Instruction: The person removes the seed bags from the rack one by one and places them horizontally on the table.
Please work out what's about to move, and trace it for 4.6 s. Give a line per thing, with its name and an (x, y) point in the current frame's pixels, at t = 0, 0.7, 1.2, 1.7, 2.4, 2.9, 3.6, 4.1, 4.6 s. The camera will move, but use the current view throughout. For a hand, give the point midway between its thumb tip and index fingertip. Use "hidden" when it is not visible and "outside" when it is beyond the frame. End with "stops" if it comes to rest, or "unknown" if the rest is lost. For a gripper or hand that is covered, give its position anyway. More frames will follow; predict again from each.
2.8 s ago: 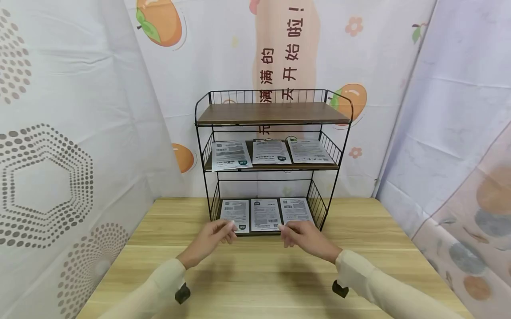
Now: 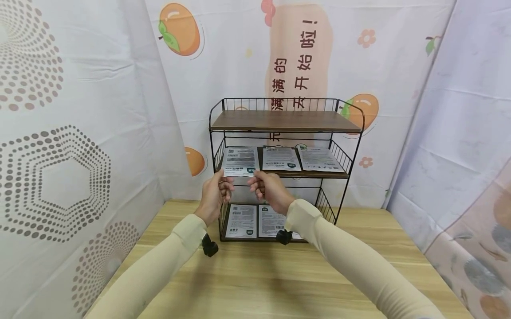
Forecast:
white printed seed bag: (240, 161) (241, 162) (240, 164) (242, 172) (242, 181) (242, 188) (242, 198) (239, 208) (238, 212)
left hand: (232, 176) (233, 178) (232, 187) (231, 198) (229, 210) (228, 220) (228, 231) (224, 243) (223, 247)
right hand: (255, 178) (255, 178) (259, 185) (262, 196) (262, 208) (262, 219) (263, 232) (262, 243) (260, 248)

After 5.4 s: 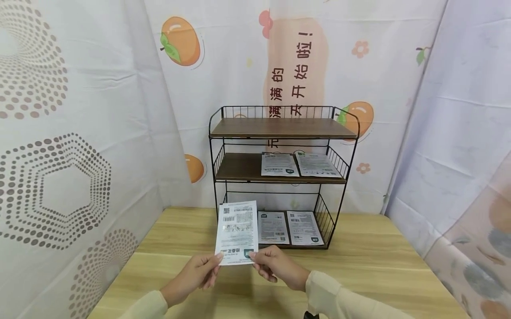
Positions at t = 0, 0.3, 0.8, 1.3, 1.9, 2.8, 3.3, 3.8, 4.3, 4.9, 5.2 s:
white printed seed bag: (237, 231) (236, 237) (234, 242) (230, 248) (224, 253) (209, 260) (204, 265) (199, 268) (194, 270) (191, 273) (189, 275)
left hand: (222, 267) (221, 274) (219, 279) (216, 284) (209, 289) (192, 294) (185, 298) (180, 300) (175, 301) (172, 303) (168, 306)
right hand: (259, 268) (257, 272) (255, 277) (250, 283) (243, 287) (224, 294) (216, 298) (211, 300) (205, 302) (203, 307) (199, 308)

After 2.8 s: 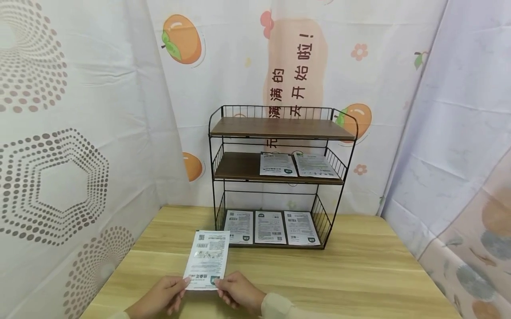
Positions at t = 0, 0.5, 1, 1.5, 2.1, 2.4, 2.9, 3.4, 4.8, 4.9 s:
white printed seed bag: (207, 259) (201, 264) (196, 267) (192, 268) (189, 271) (187, 273) (185, 277) stops
left hand: (188, 292) (181, 296) (177, 298) (171, 300) (168, 301) (164, 304) (165, 306) (163, 306) (205, 279) (209, 276)
right hand: (221, 292) (213, 297) (208, 299) (202, 301) (199, 305) (195, 307) (194, 309) (192, 310) (219, 275) (223, 270)

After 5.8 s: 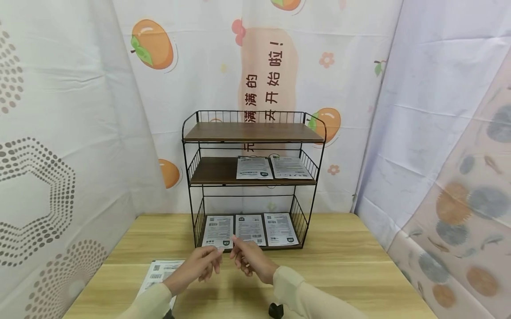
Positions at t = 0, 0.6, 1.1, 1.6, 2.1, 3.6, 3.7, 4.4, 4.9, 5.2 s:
white seed bag with green edge: (254, 167) (254, 167) (254, 167) (254, 167) (254, 167) (257, 173) (258, 173) (262, 177) (261, 183) (261, 187)
left hand: (224, 259) (244, 242) (252, 226) (257, 210) (250, 191) (251, 187) (251, 188) (255, 195) (252, 205) (252, 210)
right hand: (235, 250) (255, 235) (267, 219) (272, 205) (271, 188) (277, 187) (277, 187) (283, 195) (283, 206) (287, 212)

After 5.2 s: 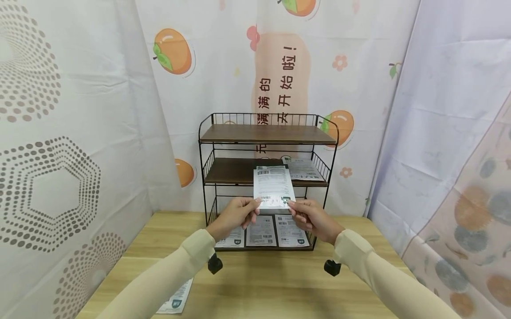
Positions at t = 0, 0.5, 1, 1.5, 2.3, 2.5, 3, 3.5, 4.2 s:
white seed bag with green edge: (273, 187) (272, 193) (272, 200) (271, 206) (268, 219) (268, 220) (266, 228) (263, 233) (261, 241)
left hand: (264, 209) (263, 218) (259, 228) (258, 236) (256, 249) (255, 252) (253, 258) (250, 264) (247, 273)
right hand: (298, 212) (299, 221) (299, 230) (299, 240) (298, 253) (297, 255) (295, 262) (292, 268) (289, 277)

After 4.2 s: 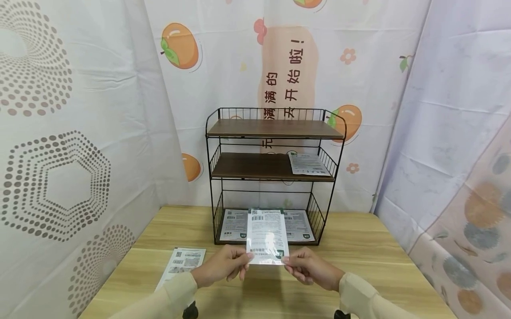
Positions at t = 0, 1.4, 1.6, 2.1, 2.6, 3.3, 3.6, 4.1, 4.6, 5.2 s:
white seed bag with green edge: (267, 235) (262, 249) (263, 250) (262, 254) (259, 259) (256, 266) (254, 267) (246, 270) (241, 272) (237, 272)
left hand: (253, 266) (247, 279) (247, 281) (247, 285) (245, 291) (240, 298) (238, 299) (231, 300) (225, 301) (219, 303)
right hand: (294, 271) (288, 285) (289, 286) (289, 292) (286, 297) (280, 303) (278, 304) (270, 305) (266, 307) (260, 308)

